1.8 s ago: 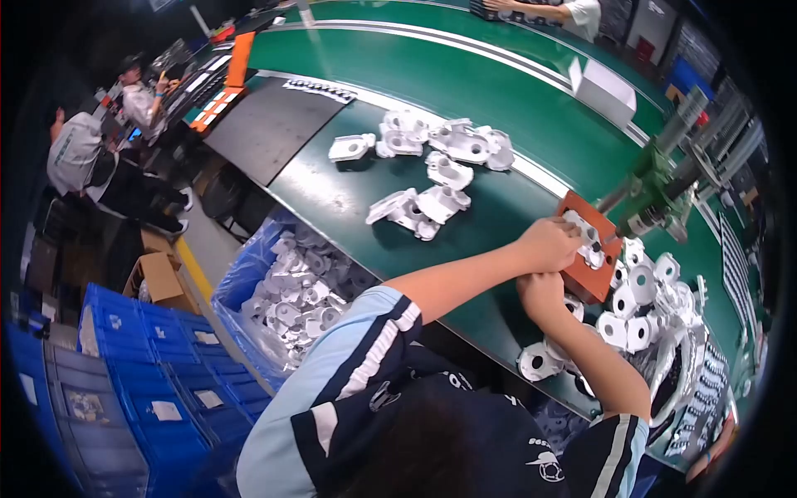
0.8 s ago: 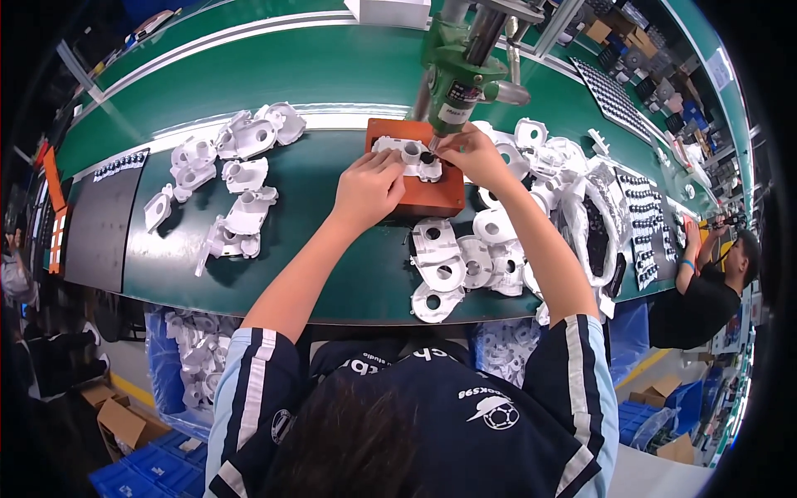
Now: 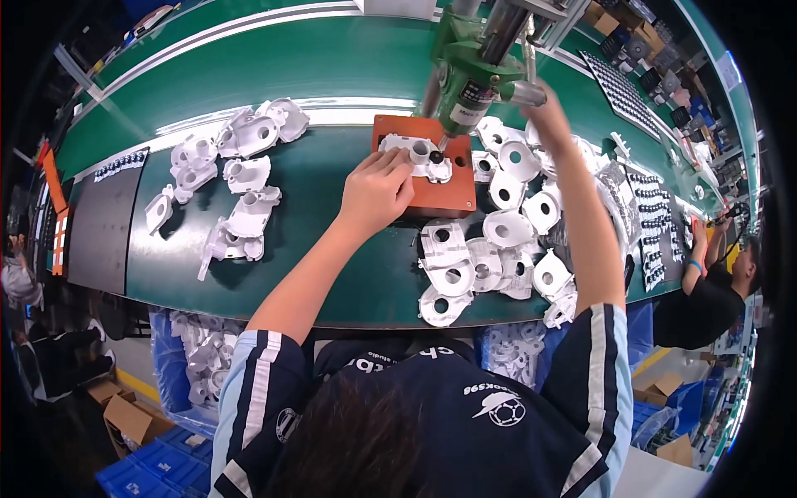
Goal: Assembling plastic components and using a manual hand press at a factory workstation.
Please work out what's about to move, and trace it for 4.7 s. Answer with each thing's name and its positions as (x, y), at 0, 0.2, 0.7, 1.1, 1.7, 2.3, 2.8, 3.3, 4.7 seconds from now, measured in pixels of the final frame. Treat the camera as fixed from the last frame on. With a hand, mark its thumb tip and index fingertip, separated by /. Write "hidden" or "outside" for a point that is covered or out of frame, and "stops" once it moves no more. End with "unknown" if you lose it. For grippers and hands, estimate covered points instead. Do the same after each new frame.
hand press lever with red knob: (529, 56) (534, 52) (544, 171) (586, 82) (536, 63) stops
white plastic housing assembly: (417, 158) (417, 158) (417, 158) (423, 157) (365, 92) (400, 46) stops
white plastic housing with tube: (213, 247) (213, 247) (213, 247) (213, 247) (213, 247) (216, 240) (329, 238) (396, 246) (404, 261)
white plastic cover with hole: (542, 212) (542, 212) (542, 212) (542, 212) (542, 212) (543, 204) (447, 247) (417, 254) (427, 272)
left hand: (405, 174)/(408, 164) (409, 174)/(409, 167) (387, 177)/(387, 171) (410, 158)/(408, 128) (374, 81)/(368, 72) (218, 257)/(198, 245) (291, 221)/(310, 213) (373, 202)/(385, 210) (401, 247)/(395, 219)
right hand: (498, 103)/(500, 86) outside (522, 297)/(543, 285) (632, 5)/(592, 9) (526, 160)/(530, 146) (551, 188)/(542, 163) (461, 221)/(441, 201) (423, 255)/(407, 210) (420, 259)/(411, 239)

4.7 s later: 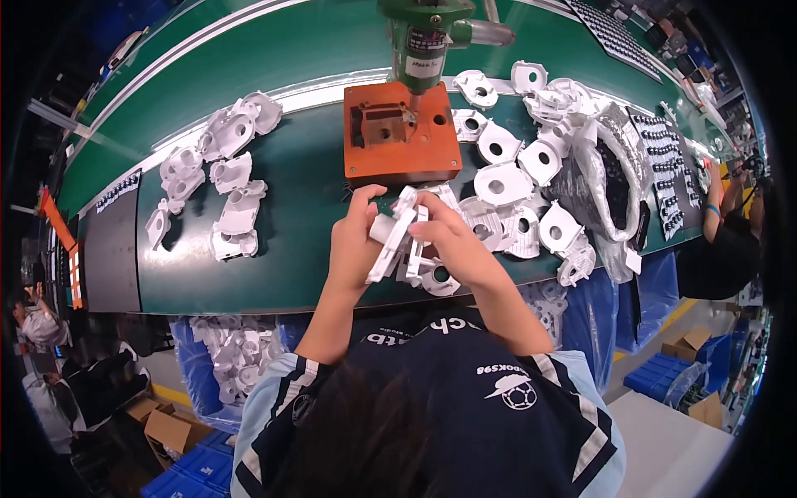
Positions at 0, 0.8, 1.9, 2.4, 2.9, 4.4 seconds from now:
white plastic housing with tube: (391, 234) (442, 195) (401, 113) (396, 122) stops
white plastic cover with hole: (415, 243) (445, 201) (404, 120) (398, 128) stops
left hand: (389, 219)/(379, 191) (426, 239)/(400, 189) (386, 133)/(387, 128) (395, 155)/(383, 137) (412, 176)/(390, 134) (412, 173)/(387, 129)
right hand: (407, 229)/(397, 210) (431, 200)/(445, 148) (600, 185)/(602, 179) (605, 185)/(605, 182) (615, 178)/(614, 168) (427, 133)/(417, 116)

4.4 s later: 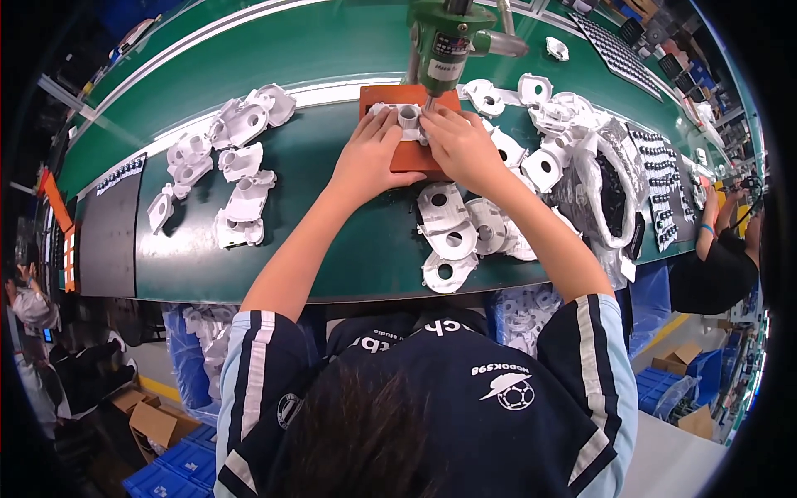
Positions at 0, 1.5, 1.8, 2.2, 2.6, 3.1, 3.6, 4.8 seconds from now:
left hand: (417, 173)/(396, 129) (419, 173)/(398, 124) (408, 173)/(394, 115) (400, 172)/(391, 117) (400, 180)/(385, 120) (417, 174)/(400, 113) stops
right hand: (435, 135)/(426, 118) (433, 123)/(431, 115) (421, 128)/(420, 122) (416, 164)/(421, 158) (398, 239)/(404, 232) (430, 203)/(433, 197) (432, 190)/(434, 186) (427, 115)/(436, 117)

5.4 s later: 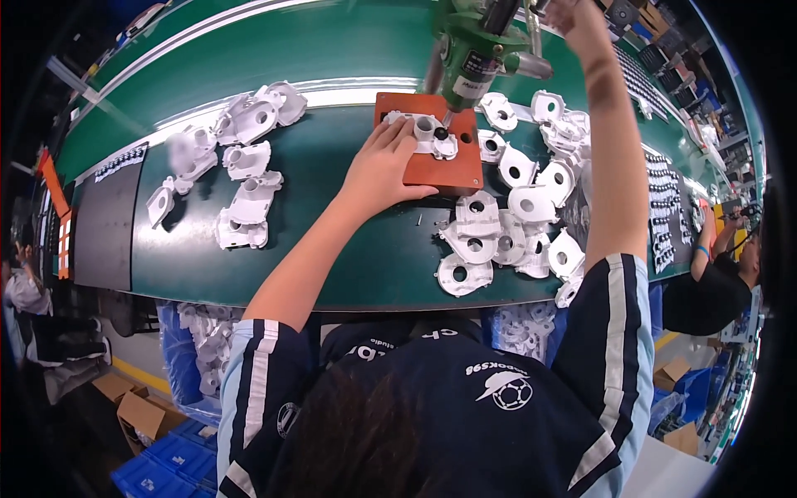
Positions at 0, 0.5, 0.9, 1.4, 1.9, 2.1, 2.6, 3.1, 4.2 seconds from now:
hand press lever with red knob: (534, 27) (603, 90) (608, 74) (548, 43) stops
white plastic housing with tube: (423, 133) (423, 133) (423, 130) (371, 112) (357, 34) stops
white plastic cover with hole: (426, 141) (426, 141) (426, 137) (371, 118) (358, 36) stops
white plastic housing with tube: (255, 198) (255, 198) (255, 198) (255, 198) (259, 192) (261, 189) (448, 210) (442, 215) (415, 122)
white plastic cover with hole: (517, 168) (517, 168) (517, 168) (517, 168) (514, 159) (548, 134) (464, 210) (462, 219) (418, 131)
left hand: (431, 186)/(416, 127) (416, 185)/(391, 129) (419, 147)/(407, 106) (353, 95)/(354, 89) (309, 150)/(290, 125) (269, 199)/(246, 173) (435, 240)/(417, 195) (437, 240)/(433, 201) (398, 142)/(400, 131)
right hand: outside (591, 69)/(597, 74) (684, 59)/(642, 60) (517, 145)/(525, 129) (507, 165)/(516, 155) (543, 145)/(544, 142) (479, 183)/(455, 159) (482, 196)/(454, 161) (602, 211)/(606, 211)

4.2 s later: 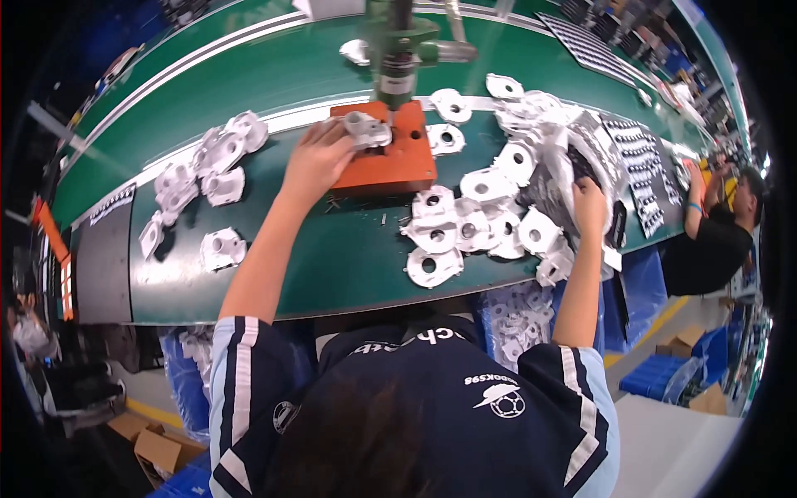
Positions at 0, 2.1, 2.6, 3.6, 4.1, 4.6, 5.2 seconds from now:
hand press lever with red knob: (455, 21) (455, 21) (455, 21) (455, 21) (457, 17) (481, 126) (492, 157)
left hand: (351, 151)/(351, 140) (367, 159)/(364, 147) (364, 159)/(360, 151) (366, 158)/(362, 152) (366, 156)/(361, 150) (359, 162)/(355, 148) (364, 139)/(354, 109)
right hand: (573, 183)/(579, 182) (406, 218)/(405, 217) (413, 184)/(411, 177) (400, 142)/(398, 129) outside (502, 266)/(529, 246) (549, 200)/(556, 193)

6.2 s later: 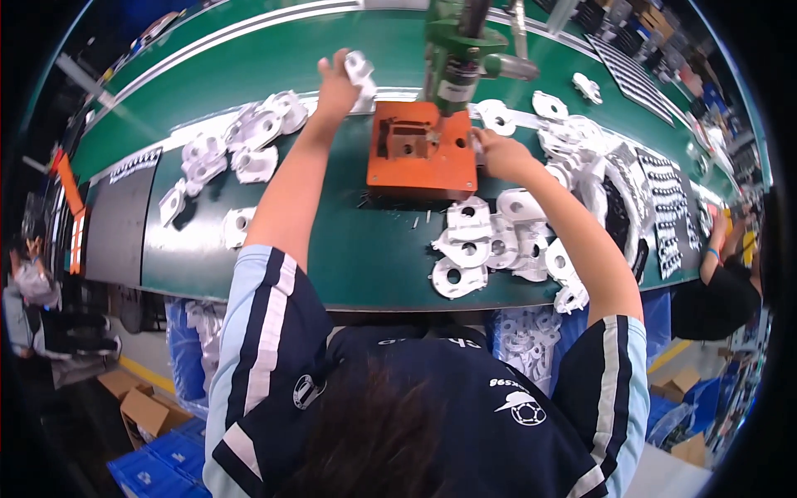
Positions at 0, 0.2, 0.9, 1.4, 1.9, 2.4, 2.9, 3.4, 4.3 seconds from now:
white plastic housing with tube: (359, 81) (366, 65) (366, 65) (366, 65) hidden hidden hidden hidden hidden
white plastic cover with hole: (361, 86) (366, 67) (366, 67) (366, 67) hidden hidden hidden hidden hidden
white plastic housing with tube: (238, 228) (238, 228) (345, 261) (372, 272) (410, 269) (410, 164) (417, 132) (427, 134) (423, 138)
white plastic cover with hole: (479, 144) (488, 147) (354, 253) (380, 261) (425, 266) (418, 171) (423, 138) (435, 140) (428, 145)
left hand: (362, 80)/(342, 52) (336, 94)/(323, 70) (365, 249)/(380, 223) (387, 259)/(399, 232) (365, 209)/(388, 225) (388, 176)/(383, 162) (403, 153)/(403, 148) (410, 153)/(408, 148) (410, 161)/(408, 154)
right hand: (485, 167)/(475, 128) (499, 167)/(497, 127) (399, 270)/(365, 251) (415, 281)/(386, 260) (426, 293)/(409, 251) (613, 205)/(618, 200) (606, 224)/(609, 224) (611, 219)/(613, 207) (471, 145)/(474, 145)

